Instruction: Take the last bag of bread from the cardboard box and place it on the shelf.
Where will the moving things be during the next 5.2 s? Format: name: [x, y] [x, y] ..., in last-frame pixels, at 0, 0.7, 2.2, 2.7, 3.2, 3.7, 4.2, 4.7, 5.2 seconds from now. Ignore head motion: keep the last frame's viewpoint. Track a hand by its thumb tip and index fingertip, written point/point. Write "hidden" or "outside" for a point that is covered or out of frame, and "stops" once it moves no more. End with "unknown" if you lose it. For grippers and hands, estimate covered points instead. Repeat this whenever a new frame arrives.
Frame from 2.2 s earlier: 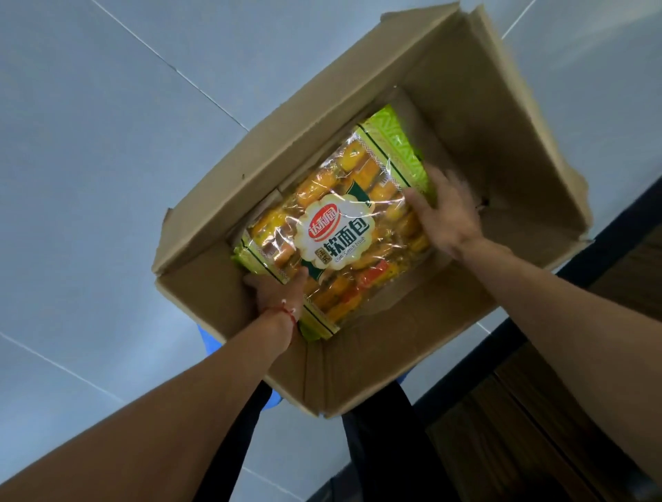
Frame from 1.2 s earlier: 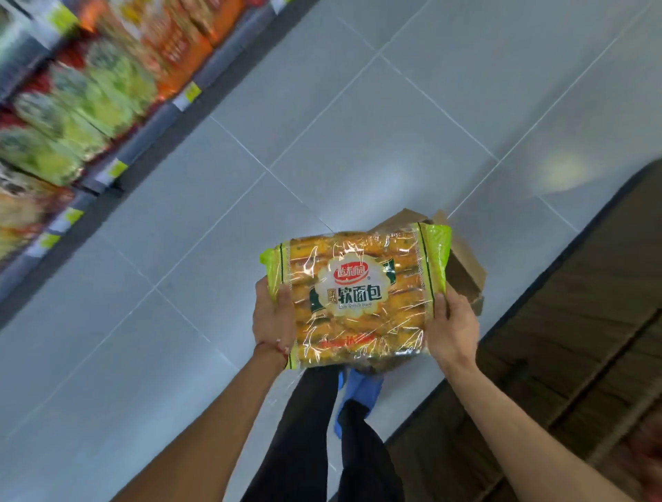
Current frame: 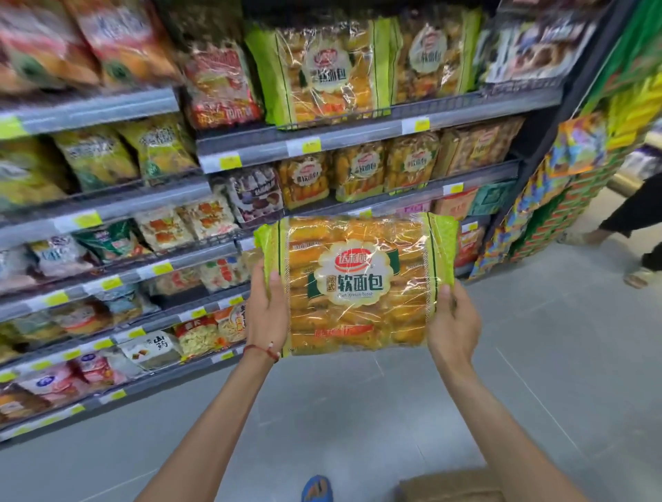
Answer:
large green-edged bread bag: [355, 282] [386, 151] [435, 64] [438, 59] [439, 59] [442, 55] [436, 61] stops
left hand: [276, 269]/[264, 252] [332, 122]/[315, 113] [405, 60]/[390, 57] [411, 44]/[391, 34] [407, 34]/[389, 32] [421, 52]/[402, 34] [428, 30]/[422, 19] [416, 18]/[408, 26] [407, 47]/[404, 29]
right hand: [450, 287]/[435, 292] [459, 147]/[450, 154] [488, 61]/[486, 59] [473, 43]/[482, 41] [480, 31]/[478, 37] [480, 46]/[492, 25] [453, 40]/[460, 16] [462, 28]/[476, 22] [472, 43]/[473, 16]

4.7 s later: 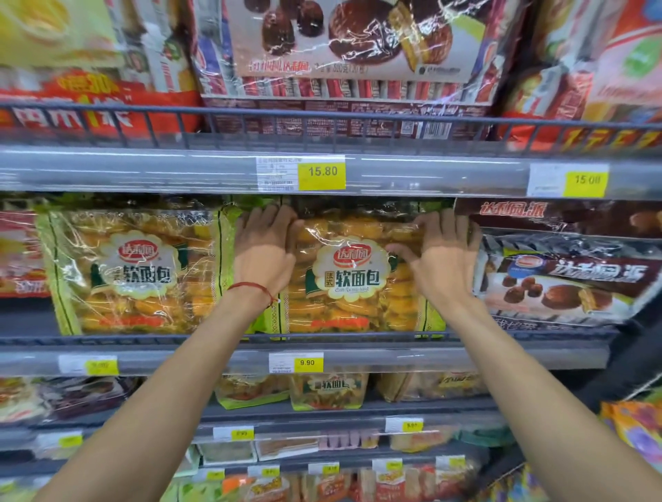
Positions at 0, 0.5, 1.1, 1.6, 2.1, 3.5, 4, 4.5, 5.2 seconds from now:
large green-edged bread bag: [350, 271] [350, 272] [364, 273] [364, 273] [364, 273] [382, 270] [384, 267] [387, 265] [372, 264]
large green-edged bread bag: [143, 269] [143, 269] [170, 269] [170, 268] [174, 266] [180, 262] [177, 264] [174, 265] [188, 266]
left hand: [292, 218]/[288, 223] [272, 259]/[276, 228] [144, 245]/[143, 208] [126, 227]/[116, 219] [85, 227]/[66, 209] [175, 266]/[121, 240] unknown
right hand: [388, 239]/[424, 227] [410, 260]/[414, 221] [194, 255]/[191, 217] [168, 241]/[209, 222] [183, 242]/[207, 208] [287, 282]/[304, 265] [318, 256]/[368, 241] [324, 240]/[369, 231] [321, 296]/[353, 279]

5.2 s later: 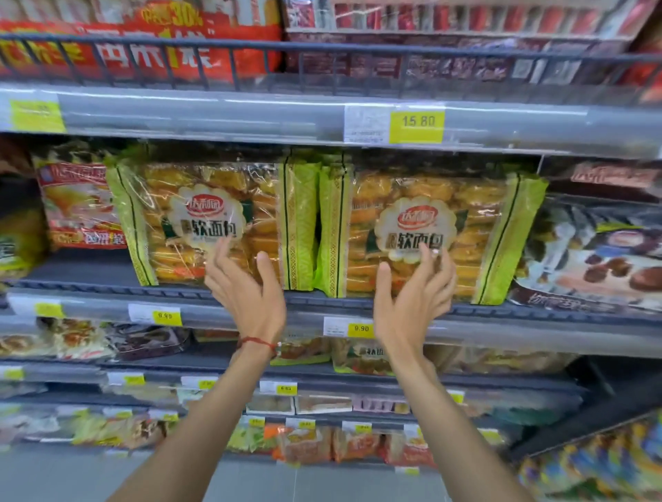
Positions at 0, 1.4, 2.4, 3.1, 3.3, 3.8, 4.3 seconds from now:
small bread bag with green label: [364, 357] [378, 346] stops
small bread bag with green label: [302, 350] [302, 350] [302, 350] [302, 350] [302, 350] [288, 335] [292, 334]
left hand: [259, 254]/[233, 240] [342, 330]/[346, 335] [346, 343]/[334, 324] [327, 360]/[318, 341] [289, 347]/[284, 332] [260, 307]/[257, 304] [269, 333]/[253, 316]
right hand: [387, 262]/[419, 246] [410, 339]/[405, 335] [407, 351]/[420, 330] [385, 392]/[396, 373] [335, 381]/[340, 363] [311, 323]/[325, 311] [315, 340]/[332, 326]

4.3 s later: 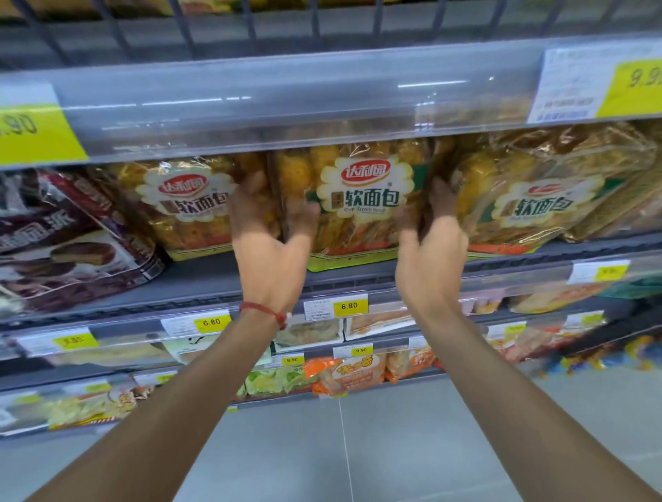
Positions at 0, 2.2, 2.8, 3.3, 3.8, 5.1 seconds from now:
small bread bag with green label: [543, 195] [509, 186] [492, 201] stops
small bread bag with brown label: [191, 205] [191, 205] [200, 199] [191, 200] [190, 203] [185, 192]
left hand: [315, 204]/[273, 180] [393, 200]/[322, 207] [179, 228]/[138, 202] [112, 168]/[110, 175] [153, 201]/[105, 169] [202, 214]/[155, 147]
right hand: [403, 206]/[429, 178] [518, 213]/[554, 208] [261, 232]/[272, 202] [216, 162]/[235, 175] [226, 199]/[259, 190] [246, 224]/[224, 150]

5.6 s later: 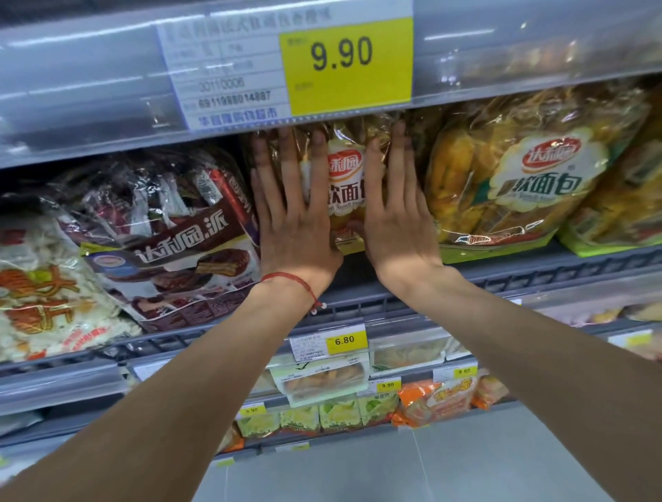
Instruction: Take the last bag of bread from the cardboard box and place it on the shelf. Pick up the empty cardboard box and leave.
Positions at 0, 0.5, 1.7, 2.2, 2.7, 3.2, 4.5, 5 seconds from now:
left hand: [343, 228]/[309, 139] [325, 259]/[315, 164] unknown
right hand: [360, 216]/[384, 140] [390, 251]/[381, 170] unknown

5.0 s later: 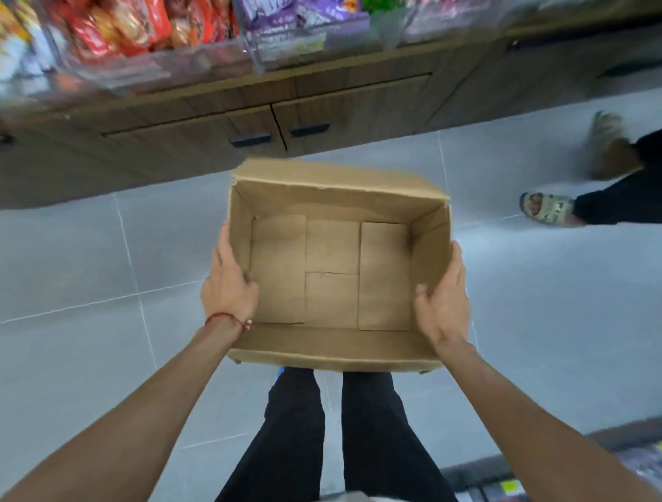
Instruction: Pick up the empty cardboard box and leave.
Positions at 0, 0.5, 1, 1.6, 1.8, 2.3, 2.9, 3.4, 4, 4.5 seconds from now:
open cardboard box: [336, 267] [550, 457] outside outside outside outside outside outside outside outside
left hand: [243, 284]/[226, 224] [463, 375]/[508, 313] outside outside outside outside outside outside outside outside
right hand: [427, 289]/[457, 244] outside outside outside outside outside outside outside outside outside

